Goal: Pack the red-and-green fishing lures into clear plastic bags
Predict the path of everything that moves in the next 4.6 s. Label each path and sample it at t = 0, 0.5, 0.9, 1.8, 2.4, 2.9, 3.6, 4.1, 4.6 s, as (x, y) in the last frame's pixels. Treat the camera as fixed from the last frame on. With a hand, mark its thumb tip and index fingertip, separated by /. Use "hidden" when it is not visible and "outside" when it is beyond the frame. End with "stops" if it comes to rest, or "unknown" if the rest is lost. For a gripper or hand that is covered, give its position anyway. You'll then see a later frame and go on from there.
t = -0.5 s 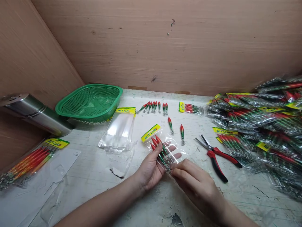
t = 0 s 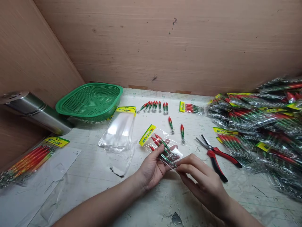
clear plastic lure bag with yellow header: (161, 148) (162, 147) (161, 146) (164, 148) (163, 151) (165, 156) (167, 161) (168, 161) (165, 157)
red-and-green fishing lure: (161, 156) (160, 156) (160, 155) (164, 156) (162, 155) (160, 161) (162, 166) (165, 167) (160, 160)
red-and-green fishing lure: (182, 132) (182, 132) (182, 132) (182, 132) (182, 132) (185, 130) (178, 167) (175, 156) (168, 151)
left hand: (163, 144)/(168, 141) (166, 146)/(169, 141) (164, 144)/(168, 139) (170, 149)/(174, 142) (161, 141)/(167, 137) (162, 140)/(168, 138) (163, 142)/(169, 140) (164, 144)/(172, 143) (161, 141)/(169, 140)
right hand: (183, 170)/(176, 173) (182, 170)/(176, 172) (182, 167)/(177, 166) (182, 159)/(184, 163) (195, 153)/(197, 154) (186, 141)/(182, 140) (194, 183)/(184, 171) (190, 177)/(185, 176) (176, 130)/(173, 127)

